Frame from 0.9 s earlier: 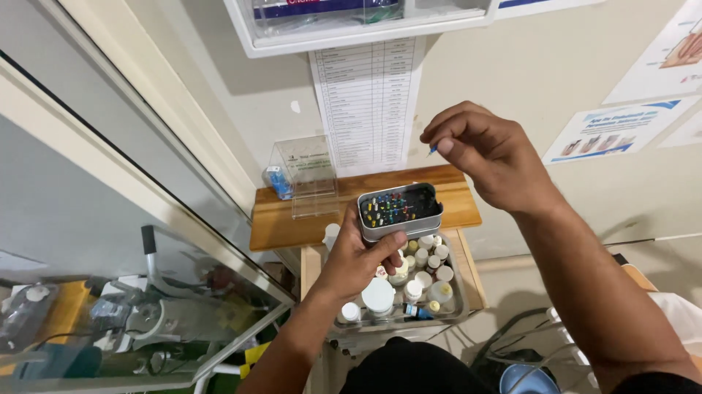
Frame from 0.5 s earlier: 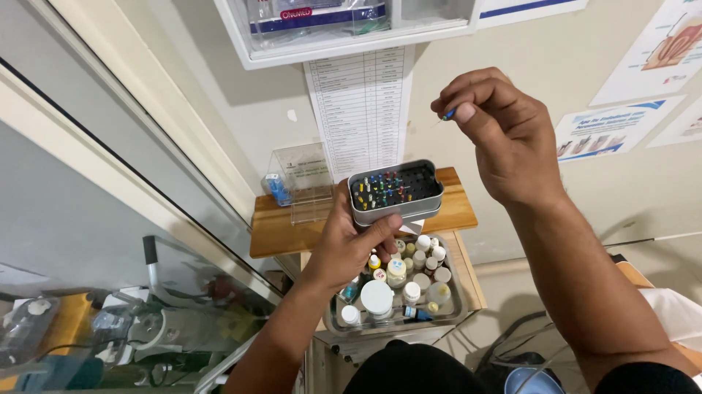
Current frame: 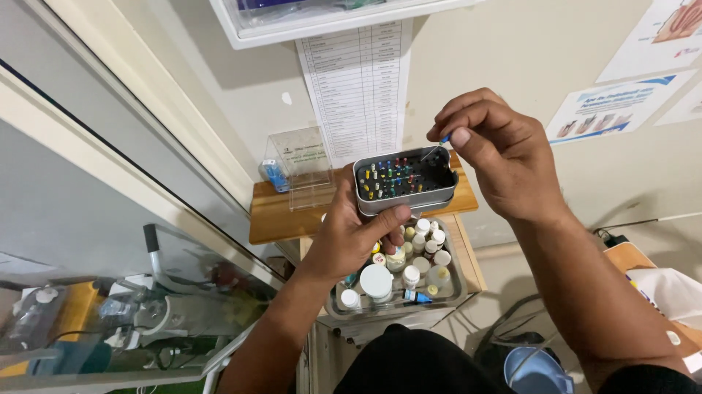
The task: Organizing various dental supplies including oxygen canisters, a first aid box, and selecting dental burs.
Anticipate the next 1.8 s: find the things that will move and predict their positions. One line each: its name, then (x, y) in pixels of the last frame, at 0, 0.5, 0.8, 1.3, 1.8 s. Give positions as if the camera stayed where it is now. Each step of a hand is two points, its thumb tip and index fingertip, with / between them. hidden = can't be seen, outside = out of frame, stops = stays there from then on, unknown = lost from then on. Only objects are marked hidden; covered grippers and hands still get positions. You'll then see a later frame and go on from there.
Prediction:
metal dental bur box: (404, 182) (410, 205) (410, 217) stops
small blue-handled dental bur: (442, 142) (434, 202) (427, 216) hidden hidden
left hand: (403, 208)/(384, 170) (416, 232)/(395, 190) (414, 244)/(393, 200) stops
right hand: (454, 132)/(448, 139) (443, 204)/(440, 196) (436, 223)/(433, 211) (434, 227)/(429, 215) (434, 233)/(430, 219)

